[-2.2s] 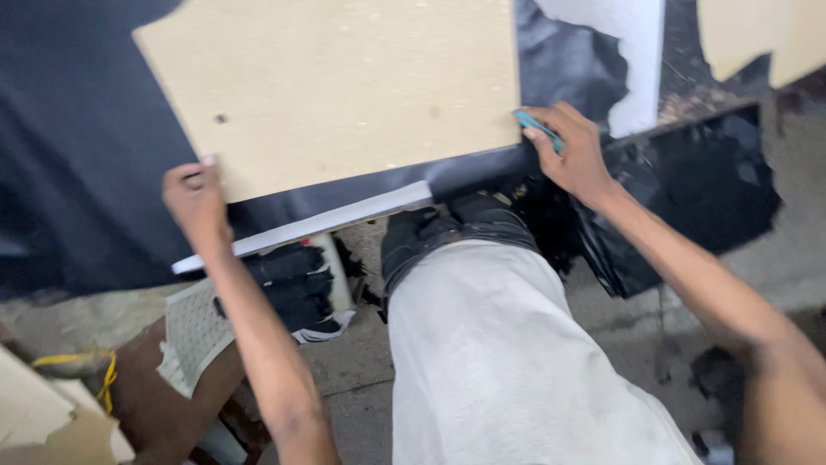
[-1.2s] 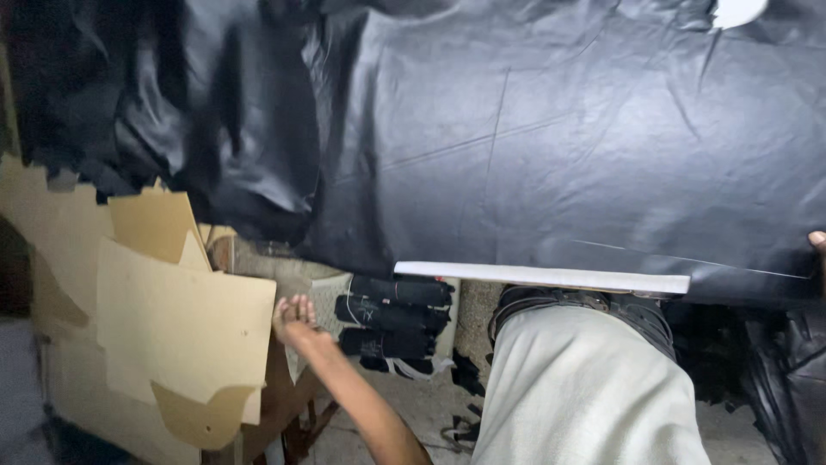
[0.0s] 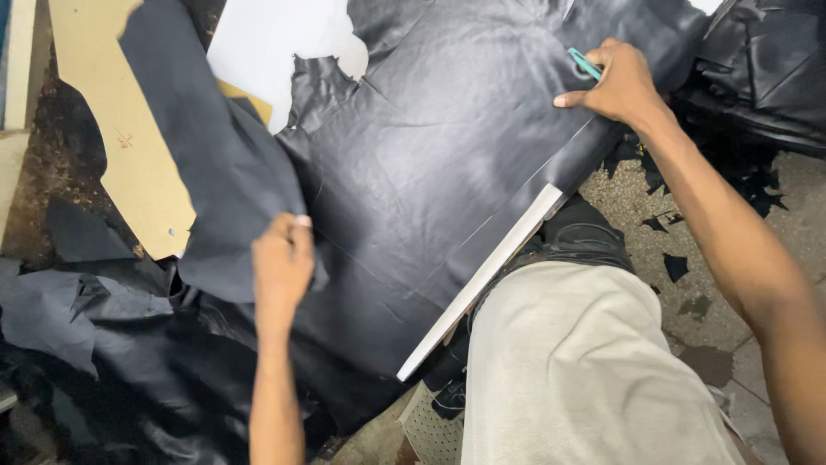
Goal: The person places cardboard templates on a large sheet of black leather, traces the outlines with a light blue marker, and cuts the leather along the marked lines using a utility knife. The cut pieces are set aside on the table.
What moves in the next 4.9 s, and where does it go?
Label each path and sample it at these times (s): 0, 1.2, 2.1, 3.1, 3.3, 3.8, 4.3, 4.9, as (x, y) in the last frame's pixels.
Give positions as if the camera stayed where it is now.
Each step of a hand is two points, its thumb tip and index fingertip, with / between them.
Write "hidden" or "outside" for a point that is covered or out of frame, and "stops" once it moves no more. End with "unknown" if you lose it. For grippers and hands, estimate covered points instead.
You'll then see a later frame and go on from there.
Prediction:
teal utility knife: (585, 63) (545, 88) (546, 63) (548, 54) (549, 59) (531, 69) (520, 70) (518, 42)
large matte grey-black leather panel: (217, 161) (391, 166) (392, 145) (432, 165) (418, 158) (395, 166) (396, 173) (431, 133)
left hand: (301, 221)/(296, 237) (465, 113)/(463, 115) (471, 166)/(436, 139) (491, 195)/(457, 175) (474, 177)/(440, 155) (394, 256)/(359, 251) (374, 170)/(352, 150) (315, 88)/(293, 71)
right hand: (562, 107)/(599, 83) (535, 92)/(554, 93) (532, 77)/(550, 78) (521, 91)/(542, 70) (516, 86)/(544, 75) (510, 102)/(547, 91) (505, 107)/(523, 86) (500, 84)/(523, 70)

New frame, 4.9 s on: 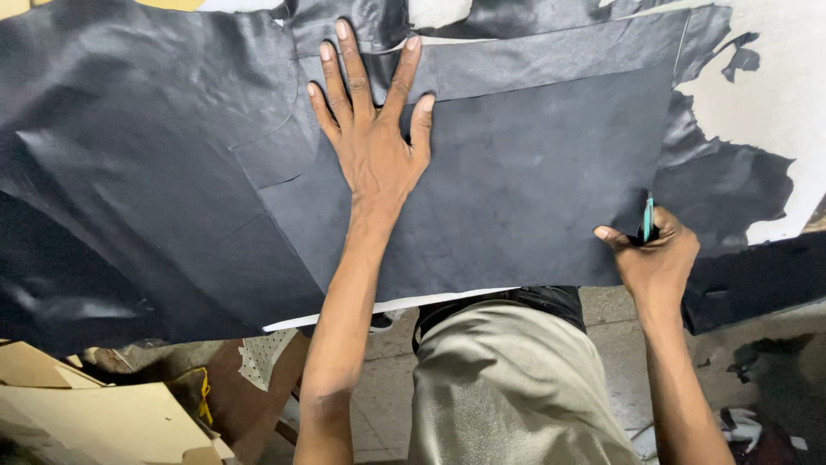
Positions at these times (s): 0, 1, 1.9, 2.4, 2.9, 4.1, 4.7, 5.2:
teal utility knife: (648, 217) (658, 266) (506, 328) outside hidden (717, 296) (721, 230) (561, 289)
large matte grey-black leather panel: (478, 194) (463, 297) (344, 371) outside hidden hidden hidden hidden
large glossy black leather panel: (516, 65) hidden hidden outside hidden hidden hidden hidden
ragged black leather offcut: (723, 187) (723, 187) (723, 187) (723, 187) (723, 187) (797, 171) (685, 213) (446, 186)
curled black leather strip: hidden hidden hidden hidden hidden (221, 364) (233, 386) (233, 386)
left hand: (429, 99)/(414, 49) (487, 242)/(479, 203) (339, 327)/(307, 307) (343, 344)/(312, 323) (412, 332)/(394, 329) (223, 383)/(240, 382) (593, 344)/(577, 336) (423, 313)/(417, 305)
right hand: (597, 231)/(633, 245) (608, 269)/(626, 269) (460, 345)/(460, 276) outside outside (693, 302)/(708, 283) (674, 237)/(721, 221) (531, 297)/(532, 280)

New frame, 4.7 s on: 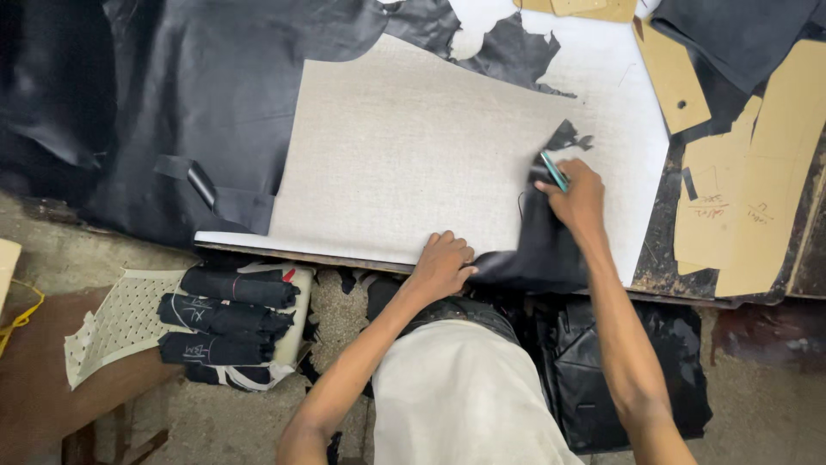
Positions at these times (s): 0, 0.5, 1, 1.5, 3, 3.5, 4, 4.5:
teal utility knife: (554, 172) (468, 111) (527, 198) (533, 202) (528, 159) (532, 176) (524, 177) (509, 191)
ragged black leather offcut: (549, 232) (407, 145) (413, 143) (410, 151) (415, 148) (422, 170) (410, 171) (397, 186)
left hand: (475, 265)/(465, 257) (364, 202)/(360, 201) (366, 198)/(358, 185) (375, 204)/(372, 194) (335, 95)/(343, 86) unknown
right hand: (531, 175)/(553, 165) (451, 117)/(455, 101) (498, 201)/(517, 213) (514, 203)/(532, 197) (494, 154)/(507, 167) (513, 169)/(517, 184) (506, 167)/(509, 182) (496, 183)/(497, 194)

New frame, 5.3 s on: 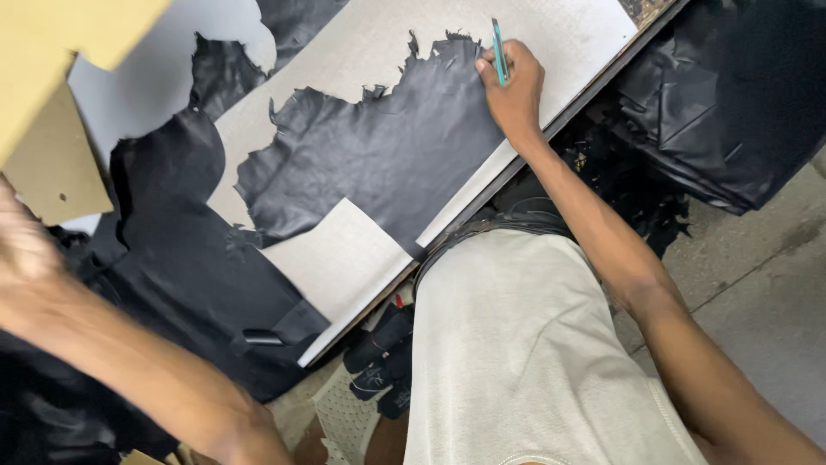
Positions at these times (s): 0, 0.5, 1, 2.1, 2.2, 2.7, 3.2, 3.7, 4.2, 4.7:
teal utility knife: (499, 54) (572, 154) (527, 137) (412, 216) (401, 223) (461, 145) (485, 129) (491, 123) (488, 121) (411, 108)
ragged black leather offcut: (381, 149) (377, 146) (377, 146) (329, 178) (301, 180) (293, 164) stops
small yellow cardboard template: (58, 45) (496, 211) (440, 180) (416, 136) (386, 175) (386, 170) (394, 165) (397, 160) (393, 161) (384, 157)
left hand: (40, 208)/(19, 188) (457, 289)/(451, 279) (409, 271)/(391, 258) (373, 252)/(359, 236) (355, 262)/(336, 247) (367, 257)/(347, 244) (372, 252)/(359, 241) (376, 251)/(363, 239) (372, 249)/(361, 237) (378, 227)/(349, 213)
right hand: (480, 64)/(486, 66) (567, 147)/(543, 169) (506, 155)/(500, 141) (386, 205)/(373, 182) (383, 212)/(356, 201) (447, 163)/(438, 137) (463, 146)/(460, 127) (467, 141)/(462, 123) (462, 137)/(457, 121) (411, 119)/(402, 102)

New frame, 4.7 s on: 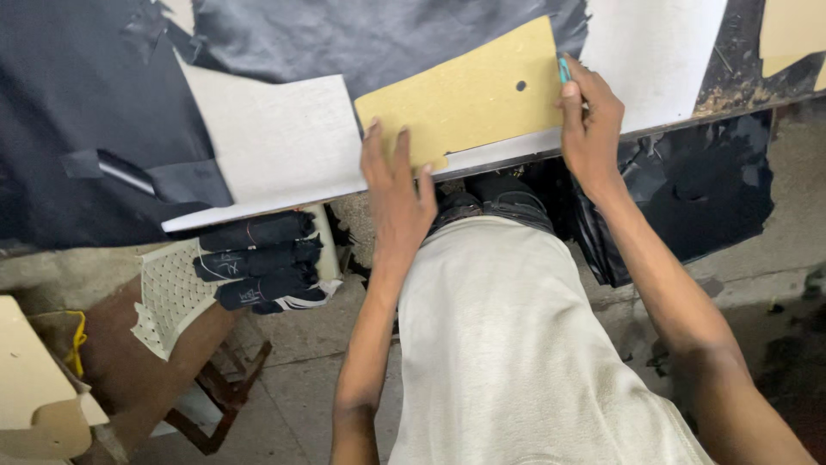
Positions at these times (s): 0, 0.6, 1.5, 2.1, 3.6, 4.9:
teal utility knife: (564, 71) (561, 61) (556, 45) (594, 173) (355, 145) hidden
left hand: (425, 170)/(403, 135) (458, 169)/(429, 119) (467, 152)/(460, 80) (488, 151)/(482, 79) (418, 103)/(412, 87) (406, 142)/(413, 79)
right hand: (560, 83)/(555, 58) (379, 100)/(336, 74) (560, 63)/(563, 39) (595, 170)/(598, 151) (356, 150)/(351, 126) (487, 171)/(450, 151)

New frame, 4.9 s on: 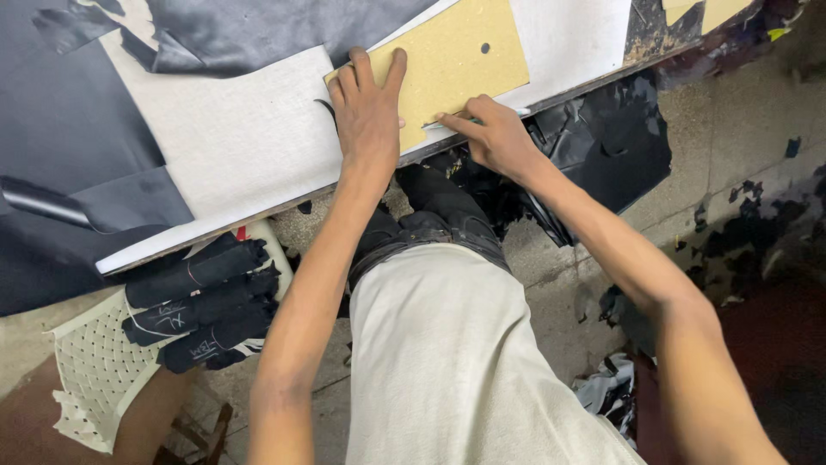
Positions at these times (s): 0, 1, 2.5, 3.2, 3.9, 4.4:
teal utility knife: hidden (598, 75) (563, 70) (439, 129) (505, 48) outside
small yellow cardboard template: (436, 71) (436, 71) (413, 76) (420, 80) (420, 80) (467, 178)
small tapered black leather piece: hidden hidden (489, 88) (471, 95) stops
left hand: (390, 119)/(396, 52) (384, 118)/(419, 37) (365, 155)/(361, 113) (343, 132)/(344, 59) (374, 130)/(362, 45) (439, 213)/(442, 184)
right hand: (472, 136)/(439, 119) (543, 112)/(519, 91) (532, 61)/(548, 61) (391, 158)/(357, 146) (520, 119)/(498, 102) (526, 6)/outside

